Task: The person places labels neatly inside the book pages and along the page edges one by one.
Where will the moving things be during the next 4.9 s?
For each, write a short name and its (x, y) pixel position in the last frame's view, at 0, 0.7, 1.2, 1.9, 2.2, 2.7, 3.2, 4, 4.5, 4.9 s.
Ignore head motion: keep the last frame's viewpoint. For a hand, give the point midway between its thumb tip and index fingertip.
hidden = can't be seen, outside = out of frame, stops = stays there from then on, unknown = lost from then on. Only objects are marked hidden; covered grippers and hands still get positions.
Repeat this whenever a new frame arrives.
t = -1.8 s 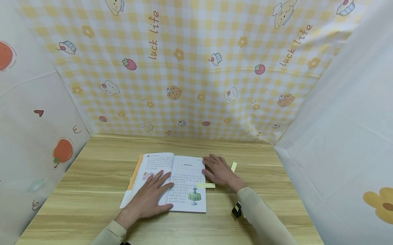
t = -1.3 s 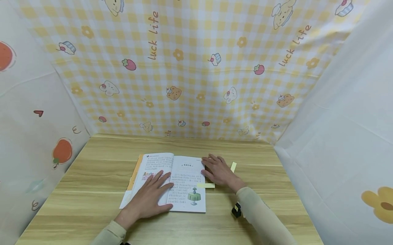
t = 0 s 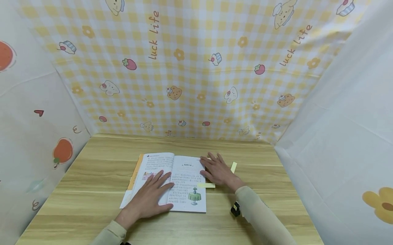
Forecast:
right hand: (198, 166) (200, 165) (202, 165) (205, 170) (205, 177) (201, 191) (198, 201) (197, 206) stops

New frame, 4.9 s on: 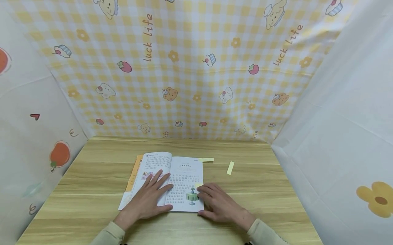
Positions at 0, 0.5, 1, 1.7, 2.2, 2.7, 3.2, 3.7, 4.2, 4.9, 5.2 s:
right hand: (195, 206) (197, 209) (198, 207) (197, 203) (193, 200) (187, 200) (181, 202) (175, 202) (172, 202) (167, 208) (166, 210)

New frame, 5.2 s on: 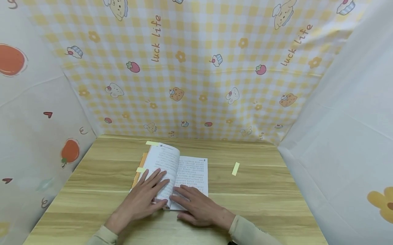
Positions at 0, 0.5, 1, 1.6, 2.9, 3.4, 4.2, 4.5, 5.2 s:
right hand: (171, 208) (170, 210) (172, 210) (189, 197) (228, 172) (233, 170) stops

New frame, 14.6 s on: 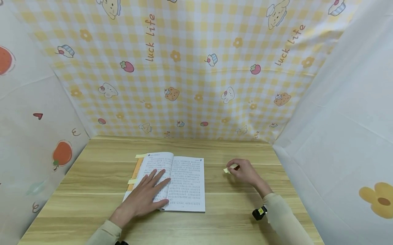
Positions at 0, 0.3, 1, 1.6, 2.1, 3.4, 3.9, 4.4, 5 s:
yellow sticky label: (231, 167) (230, 167) (226, 168) (223, 168) (217, 169) (206, 172) stops
right hand: (226, 170) (224, 170) (221, 171) (217, 171) (211, 172) (201, 175) stops

